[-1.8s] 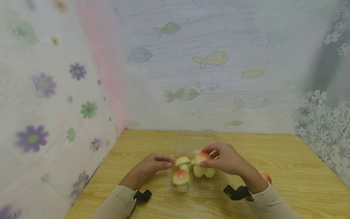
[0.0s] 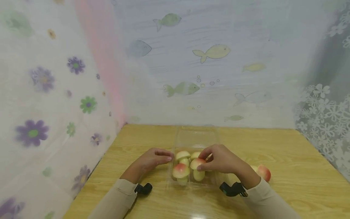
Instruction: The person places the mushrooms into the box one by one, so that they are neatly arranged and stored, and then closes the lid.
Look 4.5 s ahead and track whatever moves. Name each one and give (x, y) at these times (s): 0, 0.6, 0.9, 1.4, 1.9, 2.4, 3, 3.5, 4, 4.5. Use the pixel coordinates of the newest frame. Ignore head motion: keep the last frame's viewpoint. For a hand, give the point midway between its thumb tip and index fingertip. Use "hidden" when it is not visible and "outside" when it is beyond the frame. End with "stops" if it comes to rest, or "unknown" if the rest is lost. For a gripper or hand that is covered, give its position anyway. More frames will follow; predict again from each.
right hand: (196, 165) (196, 169) (196, 170) (196, 172) (197, 173) (197, 172) (196, 172) (197, 168) (203, 160) (220, 156)

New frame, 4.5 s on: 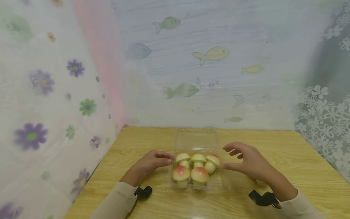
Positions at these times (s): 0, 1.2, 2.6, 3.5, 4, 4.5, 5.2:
red-capped toy mushroom: (262, 175) (262, 175) (260, 176) (259, 174) (258, 159) (255, 145) (247, 140)
right hand: (220, 157) (257, 167) (261, 173) (259, 171) (257, 158) (256, 144) (248, 139)

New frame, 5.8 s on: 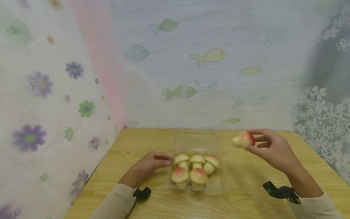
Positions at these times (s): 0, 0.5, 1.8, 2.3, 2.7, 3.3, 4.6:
red-capped toy mushroom: (244, 141) (237, 143) (224, 154) (221, 157) (220, 161) (217, 165) (214, 173)
right hand: (244, 139) (239, 140) (226, 149) (222, 153) (220, 156) (216, 160) (212, 167)

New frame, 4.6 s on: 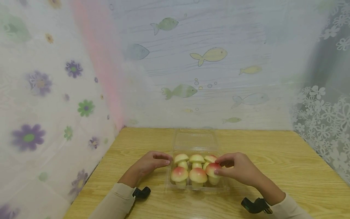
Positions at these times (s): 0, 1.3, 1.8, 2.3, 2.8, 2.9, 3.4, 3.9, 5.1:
right hand: (212, 167) (214, 173) (214, 173) (214, 173) (214, 175) (214, 175) (214, 175) (214, 171) (219, 165)

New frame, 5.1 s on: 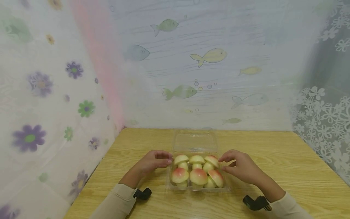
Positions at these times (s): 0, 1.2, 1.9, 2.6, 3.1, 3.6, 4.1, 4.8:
left hand: (170, 159) (171, 144) (173, 144) (172, 144) (172, 144) (171, 143) (170, 145) (168, 148)
right hand: (219, 165) (216, 145) (216, 145) (217, 144) (217, 143) (218, 142) (218, 142) (221, 142)

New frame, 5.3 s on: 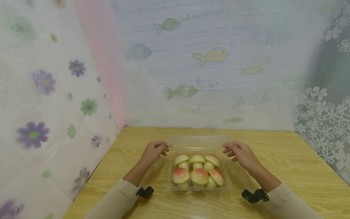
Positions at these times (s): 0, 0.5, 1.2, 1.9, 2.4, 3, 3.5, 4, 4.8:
red-capped toy mushroom: (200, 178) (200, 178) (200, 178) (200, 178) (200, 178) (200, 177) (202, 168) stops
red-capped toy mushroom: (215, 179) (215, 179) (215, 179) (215, 179) (215, 179) (216, 179) (218, 170) stops
clear plastic box with hinged lid: (198, 167) (198, 169) (199, 170) (198, 170) (199, 171) (200, 169) (202, 161) stops
left hand: (167, 146) (168, 149) (169, 157) (167, 166) (166, 181) (167, 180) (173, 167) (173, 173) (173, 177)
right hand: (223, 144) (224, 150) (224, 158) (228, 165) (229, 175) (231, 183) (231, 175) (230, 176) (231, 180)

